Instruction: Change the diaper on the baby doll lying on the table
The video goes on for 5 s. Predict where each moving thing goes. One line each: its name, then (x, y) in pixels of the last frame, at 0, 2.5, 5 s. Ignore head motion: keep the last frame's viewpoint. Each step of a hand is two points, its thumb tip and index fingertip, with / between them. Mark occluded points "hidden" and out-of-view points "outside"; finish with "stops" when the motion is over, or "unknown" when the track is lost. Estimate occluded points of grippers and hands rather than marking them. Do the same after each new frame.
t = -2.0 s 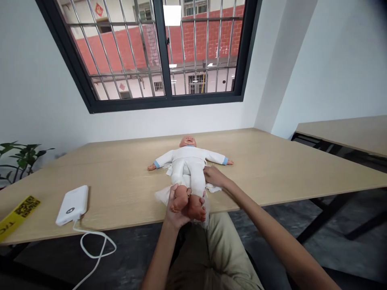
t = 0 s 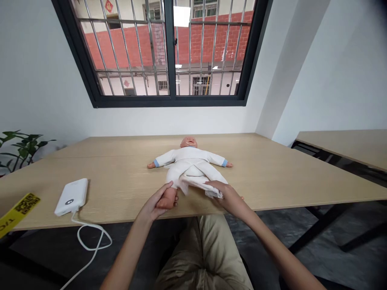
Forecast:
white disposable diaper: (197, 184) (196, 171) (190, 168)
left hand: (174, 184)/(177, 187) (205, 169)/(205, 161) (187, 152)/(187, 146)
right hand: (219, 196)/(203, 186) (203, 154)/(206, 157) (199, 161)/(198, 159)

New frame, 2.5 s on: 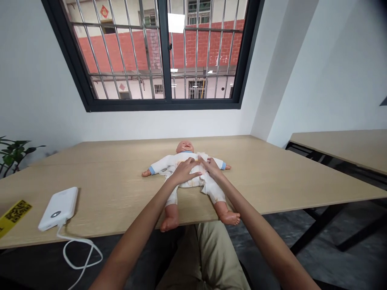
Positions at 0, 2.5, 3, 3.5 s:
white disposable diaper: (193, 176) (186, 173) stops
left hand: (202, 174)/(202, 165) (183, 157)/(183, 150) (178, 153)/(177, 147) (178, 157)/(179, 149)
right hand: (199, 158)/(202, 161) (196, 165)/(195, 164) (197, 170)/(201, 164) (193, 172)/(197, 164)

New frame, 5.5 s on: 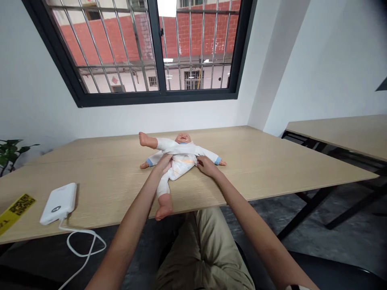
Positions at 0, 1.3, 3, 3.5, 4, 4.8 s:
right hand: (197, 164)/(197, 166) (193, 163)/(193, 165) (195, 161)/(196, 160) (197, 158)/(198, 157) (206, 155)/(203, 152) (200, 151)/(201, 151)

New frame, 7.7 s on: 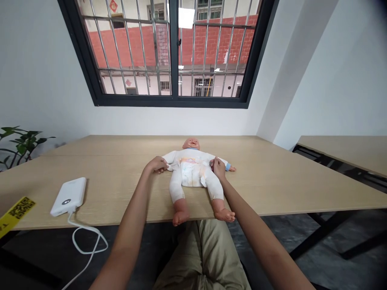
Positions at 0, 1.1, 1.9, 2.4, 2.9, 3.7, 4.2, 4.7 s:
left hand: (170, 170)/(166, 168) (163, 174)/(166, 171) (170, 167)/(168, 165) (184, 160)/(181, 155) (187, 162)/(184, 158) (183, 166)/(180, 163) (181, 164)/(183, 161) (185, 163)/(190, 163)
right hand: (217, 154)/(209, 161) (196, 152)/(193, 155) (169, 172)/(170, 165) (179, 167)/(181, 160) (185, 159)/(185, 160) (189, 158)/(192, 157) (189, 162)/(194, 158) (215, 152)/(217, 151)

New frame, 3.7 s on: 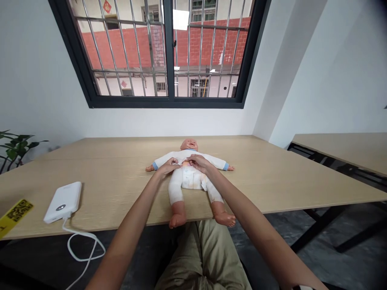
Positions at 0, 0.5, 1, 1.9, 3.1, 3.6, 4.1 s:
left hand: (181, 167)/(178, 163) (179, 165)/(180, 162) (183, 164)/(188, 163) (180, 159)/(186, 161) (183, 163)/(185, 161) (185, 165)/(183, 160) (186, 167)/(182, 164)
right hand: (187, 159)/(190, 158) (187, 163)/(192, 158) (212, 152)/(215, 151) (217, 160)/(217, 159) stops

